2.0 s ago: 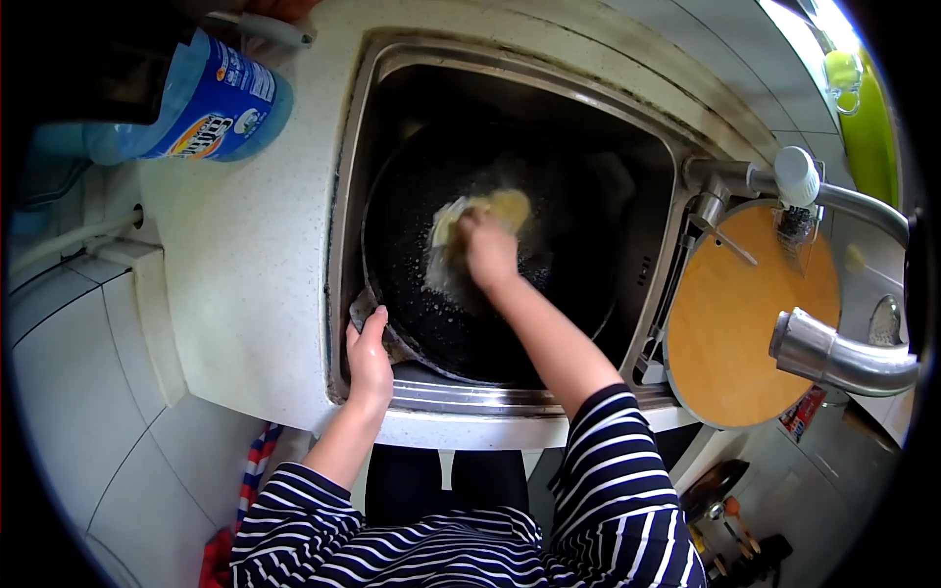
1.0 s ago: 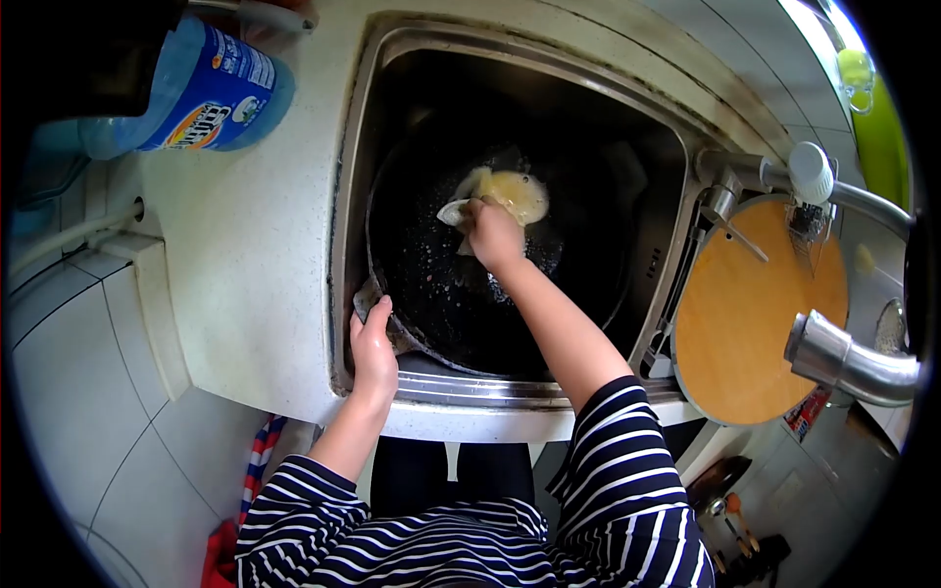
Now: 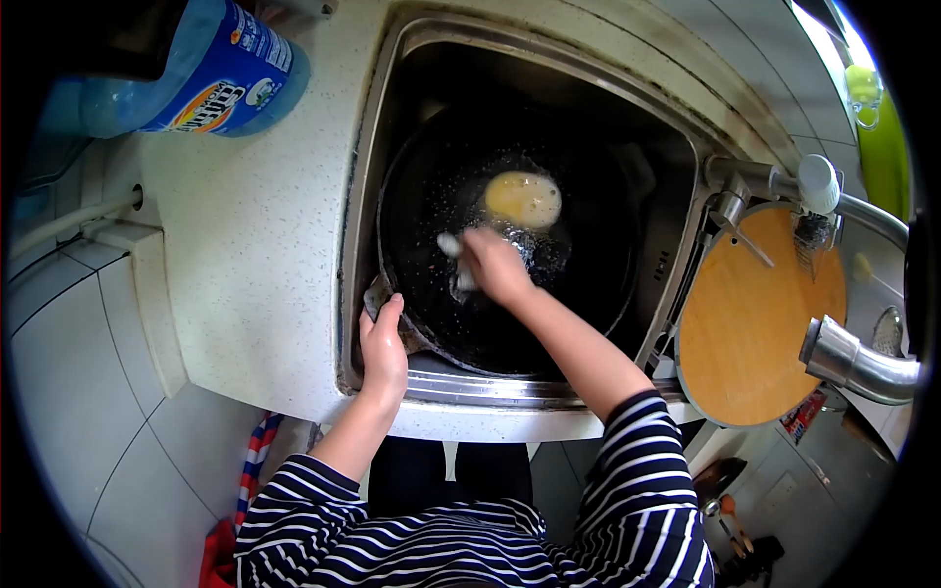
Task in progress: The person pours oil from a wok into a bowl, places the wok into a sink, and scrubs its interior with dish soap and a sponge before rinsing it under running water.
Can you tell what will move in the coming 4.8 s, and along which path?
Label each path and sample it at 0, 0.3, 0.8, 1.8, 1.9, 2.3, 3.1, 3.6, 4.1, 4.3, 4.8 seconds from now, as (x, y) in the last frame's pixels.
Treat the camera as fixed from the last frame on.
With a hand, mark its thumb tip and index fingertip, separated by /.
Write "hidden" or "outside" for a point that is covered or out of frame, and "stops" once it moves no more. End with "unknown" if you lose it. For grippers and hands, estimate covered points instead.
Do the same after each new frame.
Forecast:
white dish sponge cloth: (459, 256) (455, 239) (477, 326) (518, 142) (477, 175) (594, 171) (535, 324) (521, 214) (491, 247) (544, 223) (517, 203)
left hand: (395, 294)/(398, 277) (387, 290)/(390, 275) (363, 283)/(371, 279) stops
right hand: (469, 250)/(469, 243) (464, 241)/(461, 226) (497, 330)/(482, 329) (488, 165)/(515, 129) (463, 212)/(473, 167) (591, 204)/(587, 178) (551, 349)/(543, 327) (518, 237)/(509, 216) (487, 262)/(482, 250) (527, 237)/(519, 228) (520, 217)/(513, 208)

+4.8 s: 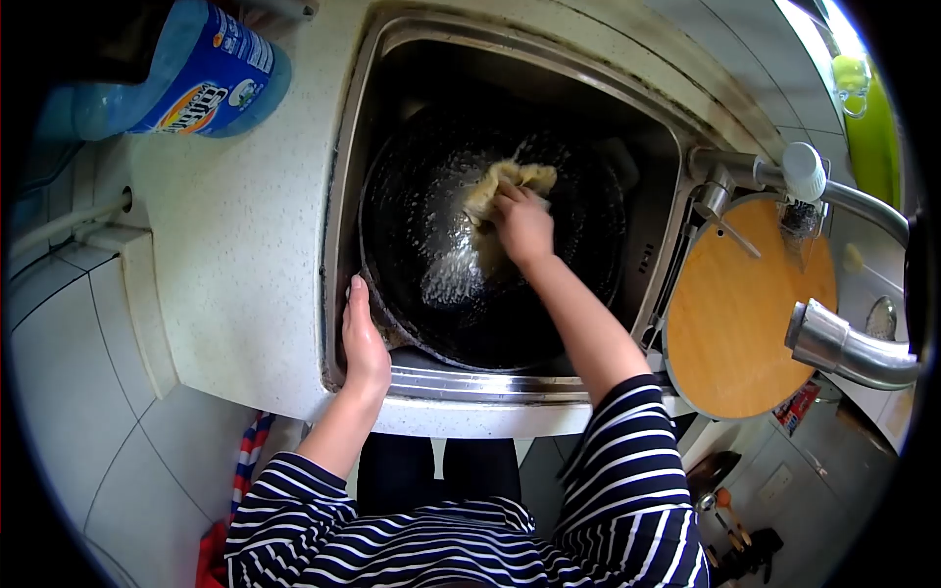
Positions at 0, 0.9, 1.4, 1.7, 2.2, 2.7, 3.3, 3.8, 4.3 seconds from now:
white dish sponge cloth: (500, 198) (467, 207) (454, 232) (458, 207) (456, 226) (434, 232) (459, 250) (441, 226) (466, 256)
right hand: (503, 213)/(496, 204) (475, 215)/(477, 207) (455, 236)/(453, 225) (469, 214)/(468, 204) (470, 228)/(467, 215) (447, 234)/(444, 220) (472, 256)/(466, 246) (453, 226)/(450, 213) (483, 254)/(476, 246)

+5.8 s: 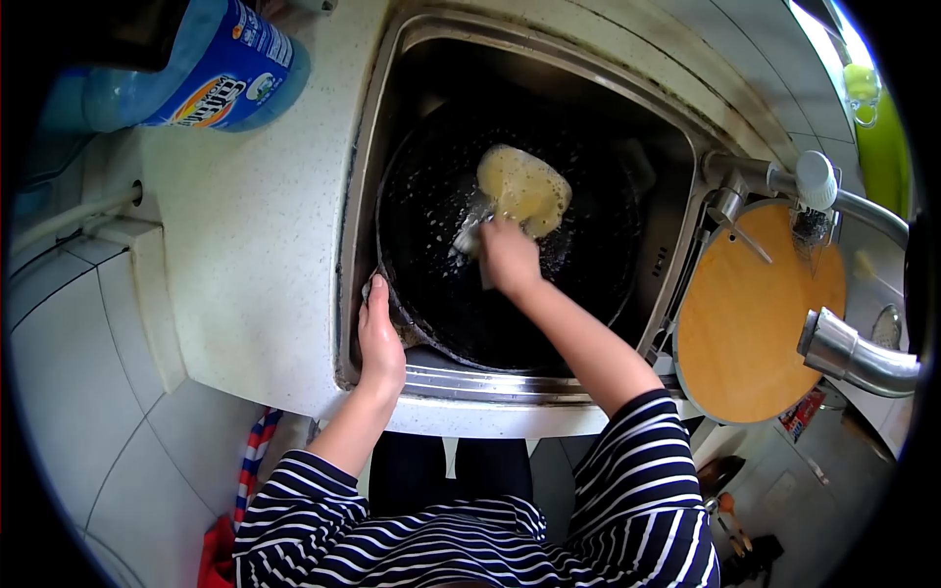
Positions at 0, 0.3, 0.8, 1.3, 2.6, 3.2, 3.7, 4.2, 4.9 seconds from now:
white dish sponge cloth: (478, 240) (483, 173) (419, 208) (454, 142) (489, 246) (485, 183) (506, 255) (516, 208) (508, 276)
right hand: (492, 247)/(488, 235) (498, 187)/(493, 166) (431, 213)/(423, 197) (464, 186)/(455, 147) (508, 278)/(490, 242) (499, 218)/(482, 182) (502, 288)/(492, 256) (502, 244)/(513, 203) (520, 305)/(506, 273)

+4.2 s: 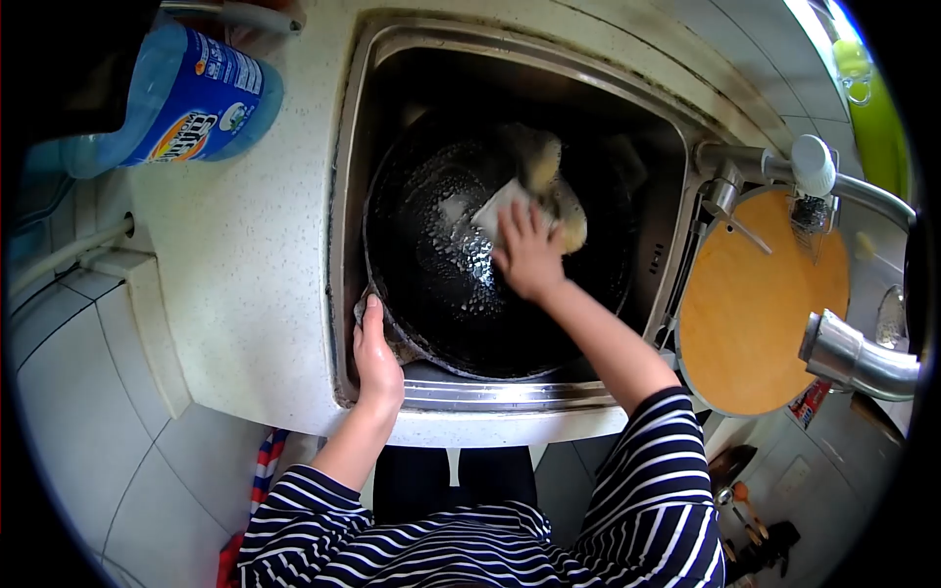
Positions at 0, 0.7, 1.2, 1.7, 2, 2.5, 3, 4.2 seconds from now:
white dish sponge cloth: (507, 213) (503, 283) (514, 260) (479, 156) (432, 183) (545, 287) (506, 204) (462, 216)
right hand: (495, 251)/(503, 208) (517, 312)/(501, 280) (523, 292)/(510, 260) (460, 185)/(476, 146) (451, 218)/(426, 176) (561, 315)/(548, 285) (503, 233)/(502, 196) (466, 245)/(463, 209)

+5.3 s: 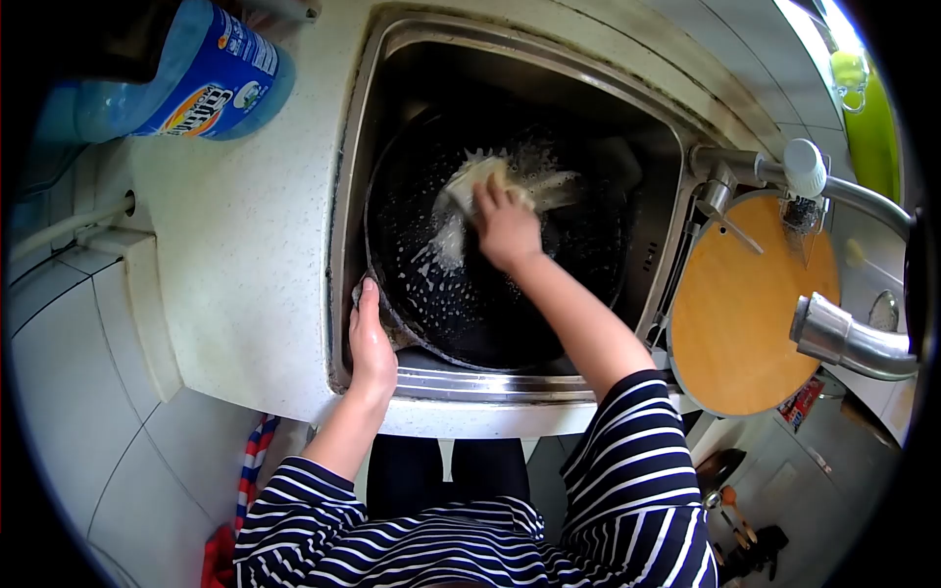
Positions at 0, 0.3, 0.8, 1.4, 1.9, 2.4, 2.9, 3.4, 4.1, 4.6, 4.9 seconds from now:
white dish sponge cloth: (476, 187) (441, 243) (442, 192) (486, 182) (448, 188) (445, 208) (439, 234) (463, 108) (572, 251) (581, 225) (559, 242)
right hand: (484, 219)/(482, 184) (450, 275)/(442, 236) (442, 222)/(448, 186) (494, 203)/(488, 188) (458, 199)/(454, 185) (455, 217)/(446, 201) (451, 240)/(440, 226) (442, 144)/(461, 101) (583, 285)/(575, 249) (592, 252)/(579, 221) (565, 273)/(561, 237)

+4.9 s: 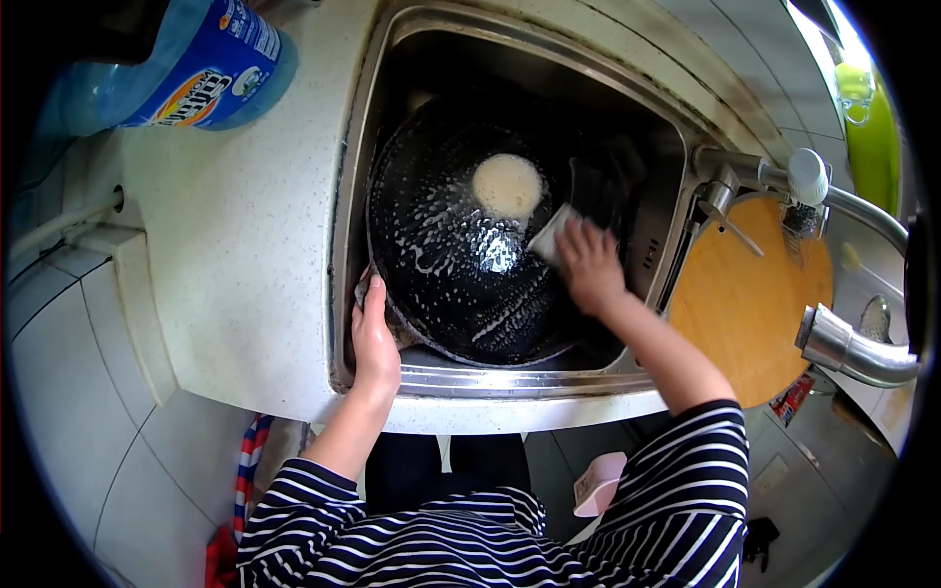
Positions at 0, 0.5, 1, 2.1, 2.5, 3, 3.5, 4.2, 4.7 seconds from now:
white dish sponge cloth: (559, 237) (548, 312) (412, 184) (402, 139) (587, 172) (564, 125) (573, 229) (544, 305) (554, 278)
left hand: (372, 279)/(379, 267) (370, 280)/(380, 267) (344, 281)/(354, 274) (375, 282)/(378, 266) stops
right hand: (564, 268)/(561, 232) (556, 334)/(550, 309) (398, 224)/(410, 175) (398, 186)/(399, 135) (582, 212)/(586, 170) (573, 152)/(553, 116) (574, 262)/(573, 229) (562, 331)/(559, 308) (567, 306)/(562, 274)

